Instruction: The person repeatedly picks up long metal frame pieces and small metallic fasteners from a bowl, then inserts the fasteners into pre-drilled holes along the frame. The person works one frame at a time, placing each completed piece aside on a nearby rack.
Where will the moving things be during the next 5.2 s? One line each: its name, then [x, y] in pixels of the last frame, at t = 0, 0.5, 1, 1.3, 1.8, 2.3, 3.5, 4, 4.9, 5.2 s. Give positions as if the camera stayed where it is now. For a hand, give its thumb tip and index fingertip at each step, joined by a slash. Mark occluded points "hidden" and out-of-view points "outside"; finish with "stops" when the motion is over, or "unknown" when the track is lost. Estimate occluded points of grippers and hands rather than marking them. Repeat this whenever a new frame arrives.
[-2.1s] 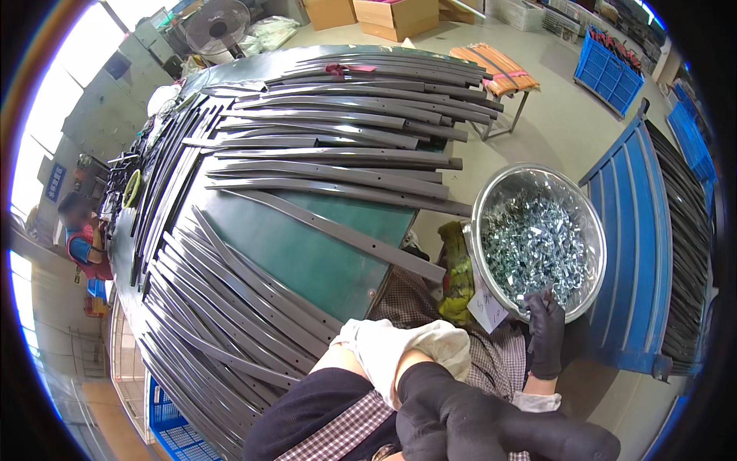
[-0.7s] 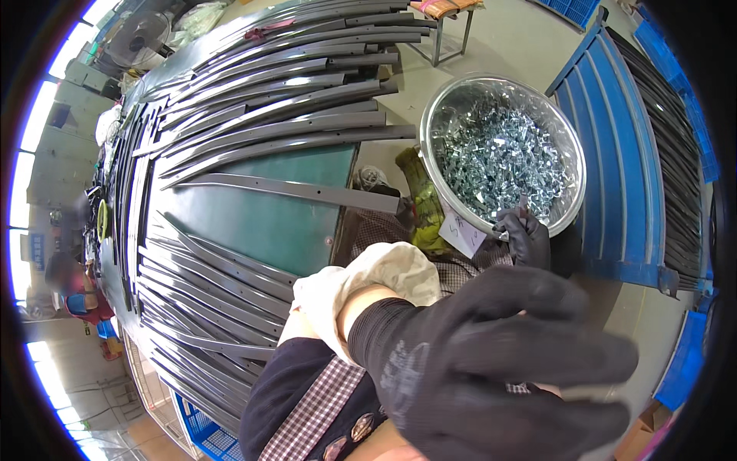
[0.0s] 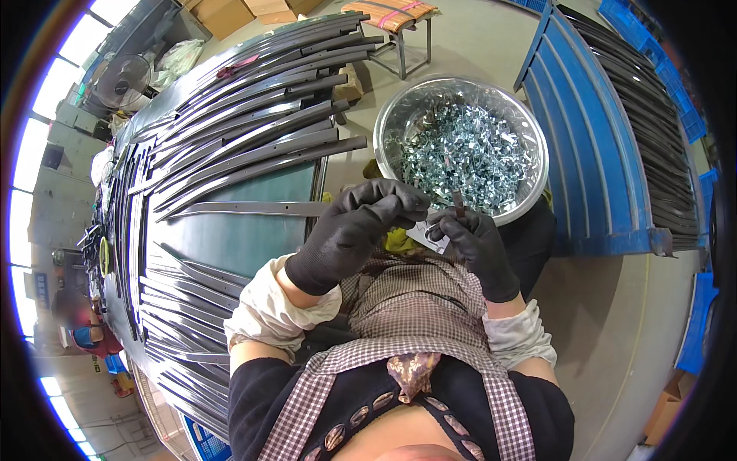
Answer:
long curved gray metal frame piece: [267, 209] [267, 209] [267, 209] [267, 209] [267, 209] [274, 225] [276, 232] [263, 276] [229, 275] [229, 275]
long curved gray metal frame piece: [259, 168] [259, 168] [259, 168] [259, 168] [259, 168] [259, 168] [259, 168] [259, 168] [263, 185] [270, 223]
thin flat metal insertion tool: [459, 207] [453, 209] [441, 211] [419, 228] [405, 249] [403, 241] [402, 249] [463, 184] [413, 168] [442, 144]
left hand: [390, 198]/[411, 206] [376, 209]/[392, 212] [368, 203]/[385, 200] [389, 273]/[401, 241] [363, 273]/[379, 251] [350, 243]/[356, 217] [359, 246]/[366, 222] [346, 303]/[358, 272] [326, 182]/[324, 167] [332, 222]/[333, 205]
right hand: [444, 222]/[431, 221] [437, 225]/[424, 224] [425, 226]/[411, 223] [408, 241]/[395, 243] [391, 274]/[387, 257] [393, 247]/[394, 224] [403, 248]/[408, 246] [450, 187]/[457, 180] [415, 178]/[415, 168] [437, 162]/[437, 159]

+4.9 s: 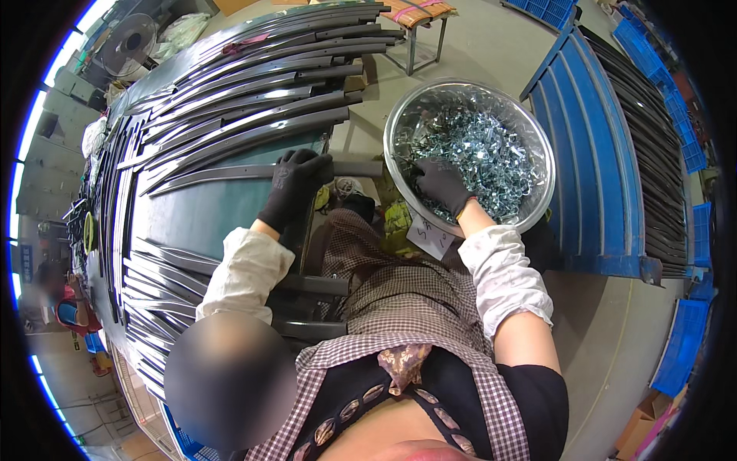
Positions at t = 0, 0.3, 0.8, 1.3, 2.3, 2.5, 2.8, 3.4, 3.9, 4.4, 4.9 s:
long curved gray metal frame piece: [259, 172] [264, 213] [261, 224] [263, 224] [265, 230] [267, 233] [269, 234] [267, 233] [258, 251] [234, 313] hidden
thin flat metal insertion tool: [417, 168] [450, 148] [485, 192] [394, 250] [406, 240] [397, 243] [407, 235] [403, 250] [469, 212] [426, 176] [444, 169]
left hand: [327, 175]/[327, 160] [331, 219]/[334, 200] [358, 256]/[367, 241] [368, 271]/[372, 258] [354, 246]/[360, 217] [355, 252]/[362, 230] [355, 250]/[361, 226] [357, 249]/[363, 229] [351, 275]/[364, 247] [314, 331]/[326, 299] [295, 138]/[292, 118]
right hand: [417, 179]/[418, 169] [443, 166]/[443, 163] [473, 164]/[462, 164] [383, 273]/[378, 260] [401, 246]/[400, 221] [394, 248]/[390, 231] [411, 244]/[412, 241] [407, 253]/[409, 249] [457, 210]/[462, 205] [431, 189]/[423, 172] [441, 178]/[443, 175]

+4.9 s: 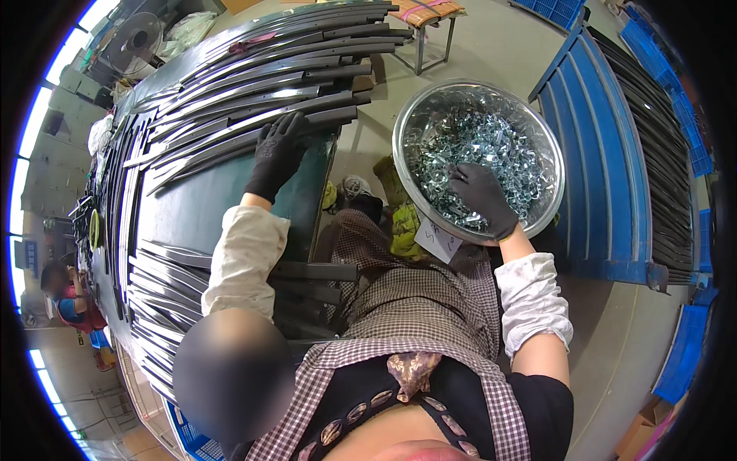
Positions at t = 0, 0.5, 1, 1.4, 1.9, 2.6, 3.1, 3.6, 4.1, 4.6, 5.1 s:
long curved gray metal frame piece: [253, 139] [275, 200] [278, 219] [278, 219] [277, 218] [278, 227] [277, 226] [273, 240] [300, 272] stops
long curved gray metal frame piece: hidden [254, 145] [254, 145] [254, 145] [254, 145] [254, 145] [254, 145] [254, 145] [254, 145] [250, 153] [273, 195]
thin flat metal insertion tool: [456, 173] [498, 179] [405, 268] [402, 253] [420, 239] [407, 235] [414, 254] [470, 239] [461, 166] [466, 150] [492, 163]
left hand: [306, 138]/[303, 118] [339, 212]/[343, 194] [384, 272]/[385, 264] [372, 275]/[388, 266] [361, 239]/[365, 210] [362, 257]/[369, 230] [364, 254]/[370, 229] [364, 266]/[380, 238] [315, 256]/[323, 230] [308, 150]/[303, 135] [339, 203]/[333, 189]
right hand: [452, 182]/[455, 179] [486, 170]/[480, 171] [404, 278]/[398, 270] [392, 287]/[390, 271] [407, 254]/[411, 230] [410, 248]/[409, 240] [415, 261]/[420, 256] [465, 234]/[472, 231] [456, 170]/[461, 164] [463, 165]/[469, 159] [485, 169]/[487, 165]

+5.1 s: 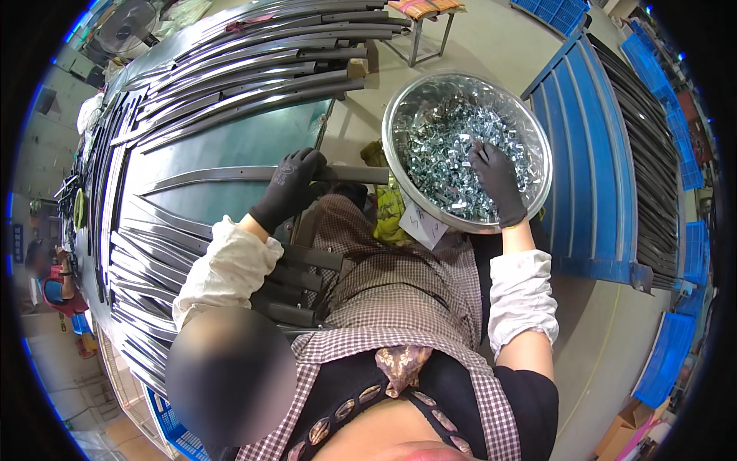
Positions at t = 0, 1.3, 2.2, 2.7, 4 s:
long curved gray metal frame piece: [259, 173] [268, 182] [270, 198] [272, 197] [249, 273]
thin flat metal insertion tool: [480, 153] [396, 243] [402, 224] [404, 230] [461, 158]
left hand: [325, 184]/[320, 170] [365, 264]/[375, 253] [344, 231]/[354, 203] [345, 225]/[353, 199] [276, 196]/[283, 174]
right hand: [473, 159]/[475, 155] [386, 270]/[387, 232] [393, 228]/[394, 220] [409, 239]/[415, 234] [453, 157]/[456, 151]

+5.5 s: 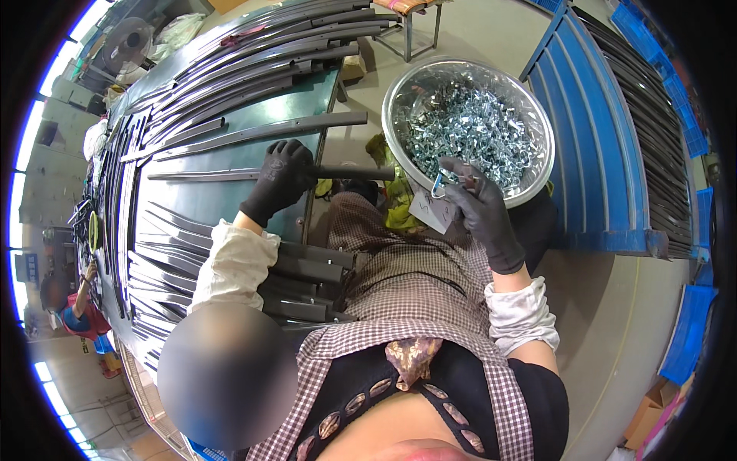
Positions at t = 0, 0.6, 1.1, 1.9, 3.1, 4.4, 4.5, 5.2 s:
long curved gray metal frame piece: [263, 174] [284, 188] [284, 188] [284, 188] [282, 191] [253, 257] [253, 257] hidden
long curved gray metal frame piece: [253, 134] [253, 134] [253, 134] [253, 134] [253, 134] [253, 134] [253, 134] [266, 167]
thin flat metal insertion tool: [463, 181] [421, 225] [414, 232] [408, 237] [417, 222] hidden hidden [474, 179]
left hand: [312, 174]/[311, 160] [378, 252]/[381, 232] [383, 256]/[389, 244] [374, 255]/[392, 246] [361, 217]/[364, 193] [314, 240]/[328, 226] [314, 224]/[326, 211] [331, 165]/[327, 150]
right hand: [447, 187]/[440, 163] [407, 236]/[397, 204] [402, 249]/[391, 216] [403, 260]/[402, 228] [428, 229]/[428, 224] [474, 171]/[474, 160] [472, 170]/[473, 161] [468, 185]/[469, 172]

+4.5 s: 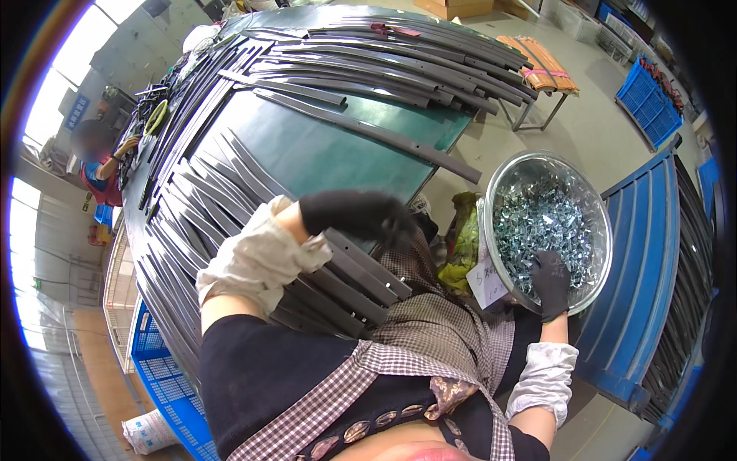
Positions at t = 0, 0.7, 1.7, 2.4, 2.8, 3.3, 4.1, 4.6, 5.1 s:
long curved gray metal frame piece: [363, 128] [362, 162] [368, 190] [382, 193] [386, 194] [396, 200] stops
thin flat metal insertion tool: hidden [530, 275] [542, 288] [541, 284] [551, 276] [557, 262] [561, 250] [509, 285] [485, 295]
left hand: [393, 246]/[408, 240] [427, 199]/[431, 184] [432, 244]/[443, 230] [467, 264]/[475, 256] [471, 264]/[480, 255] [528, 254]/[534, 245] [527, 245]/[524, 243] [488, 260]/[486, 266] [474, 281]/[477, 286]
right hand: [532, 266]/[537, 257] [524, 277]/[530, 266] [536, 266]/[535, 258] [555, 256]/[552, 247] [557, 253]/[555, 244] [549, 250]/[546, 240] [545, 254]/[552, 240] [491, 288]/[515, 257] [467, 305]/[487, 278]

